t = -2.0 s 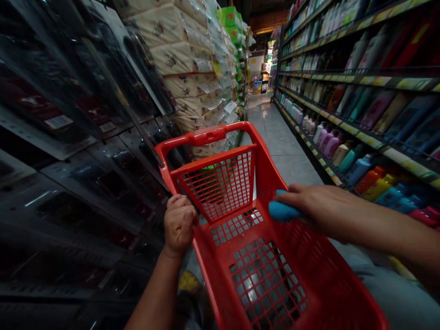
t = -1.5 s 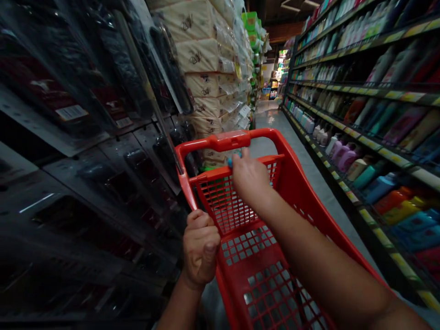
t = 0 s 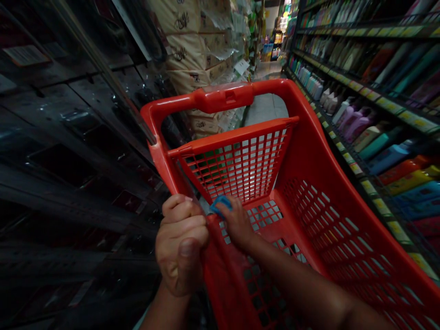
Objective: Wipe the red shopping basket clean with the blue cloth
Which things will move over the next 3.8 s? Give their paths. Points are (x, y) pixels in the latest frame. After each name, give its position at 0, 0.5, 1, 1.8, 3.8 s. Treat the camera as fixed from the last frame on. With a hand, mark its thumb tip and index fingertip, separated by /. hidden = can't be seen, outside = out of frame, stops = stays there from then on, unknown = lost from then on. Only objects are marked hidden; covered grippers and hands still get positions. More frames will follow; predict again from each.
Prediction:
red shopping basket cart: (268, 215) (262, 229) (264, 256) (277, 279) outside
blue cloth: (220, 204) (254, 200) (265, 208) (235, 268) (415, 318)
left hand: (188, 242)/(201, 257) (191, 239)/(203, 257) (189, 252)/(199, 267) (182, 259)/(203, 269) outside
right hand: (232, 208)/(224, 198) (258, 204)/(253, 200) (269, 208)/(264, 204) (245, 284)/(238, 269) outside

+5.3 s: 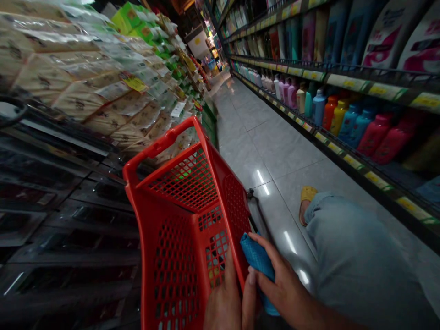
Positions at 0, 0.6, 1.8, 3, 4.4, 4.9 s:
red shopping basket cart: (192, 229) (199, 225) (198, 224) (206, 207) (215, 196) (207, 197)
blue cloth: (258, 261) (253, 255) (259, 240) (252, 210) (263, 215) (252, 176)
left hand: (245, 281)/(232, 247) (241, 290)/(238, 254) (240, 279)/(235, 251) (236, 239)/(234, 226) (233, 189)/(228, 194) (226, 196)/(224, 200)
right hand: (252, 266)/(248, 237) (252, 266)/(241, 245) (254, 229)/(247, 217) (251, 205)/(248, 196) (263, 199)/(262, 193) (250, 177)/(246, 165)

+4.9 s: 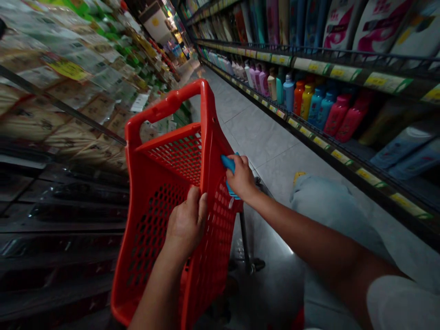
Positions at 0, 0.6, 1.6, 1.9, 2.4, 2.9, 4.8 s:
red shopping basket cart: (182, 202) (180, 202) (180, 201) (177, 206) (167, 223) (164, 226) (131, 268)
blue cloth: (230, 171) (224, 166) (245, 201) (243, 209) (225, 140) (238, 118) (183, 208)
left hand: (204, 197)/(202, 202) (200, 202)/(199, 208) (185, 213)/(179, 235) (185, 214)/(178, 236) (181, 231)/(178, 246) (165, 248)/(174, 252) (217, 323)/(203, 269)
right hand: (229, 172)/(223, 160) (223, 169)/(216, 157) (247, 187)/(247, 179) (242, 195)/(243, 184) (226, 146)/(211, 129) (241, 125)/(226, 124) (180, 196)/(168, 206)

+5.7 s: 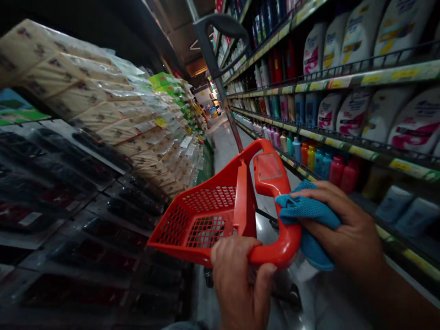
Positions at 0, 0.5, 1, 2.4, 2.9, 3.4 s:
red shopping basket cart: (223, 215) (230, 204) (234, 211) hidden hidden (230, 210)
blue cloth: (308, 218) (273, 182) (293, 204) (305, 168) (296, 186) (289, 180)
left hand: (268, 265)/(263, 248) (260, 277)/(254, 261) (238, 305)/(238, 285) unknown
right hand: (294, 205)/(288, 195) (267, 179)/(256, 171) (277, 200)/(278, 187) (295, 165)/(301, 159) (286, 171)/(292, 164) (280, 178)/(284, 169)

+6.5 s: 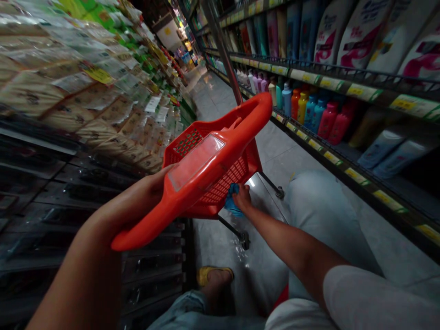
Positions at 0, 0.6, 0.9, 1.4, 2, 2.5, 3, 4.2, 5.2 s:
red shopping basket cart: hidden (197, 180) (175, 204) (154, 220) (158, 213) (161, 204) (167, 192) (132, 226) (170, 182)
blue cloth: (234, 199) (261, 152) (266, 156) (237, 154) (249, 183) (244, 181) (244, 193) (308, 251) (267, 166)
right hand: (235, 185)/(238, 181) (267, 136)/(275, 122) (262, 155)/(248, 137) (231, 151)/(220, 146) (237, 182)/(221, 162) (233, 180)/(226, 162) (231, 163)/(225, 160) unknown

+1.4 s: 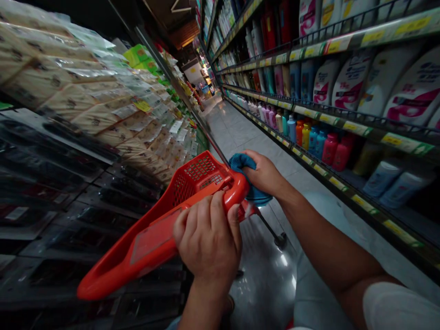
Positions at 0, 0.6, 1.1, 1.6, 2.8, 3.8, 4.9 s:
red shopping basket cart: (189, 215) (194, 210) (195, 204) (199, 197) (191, 209) (205, 189) (217, 186)
blue cloth: (247, 174) (257, 195) (253, 194) (252, 203) (285, 223) (271, 184) (255, 242)
left hand: (233, 209)/(222, 191) (220, 230)/(217, 211) (212, 245)/(216, 224) (194, 248)/(206, 232) (280, 251)/(267, 210) (252, 199)/(236, 188) (199, 213)/(192, 216)
right hand: (243, 171)/(235, 167) (247, 194)/(237, 179) (245, 192)/(240, 179) (244, 180)/(239, 178) (297, 237)/(283, 179) (262, 169)/(265, 162) (250, 222)/(251, 218)

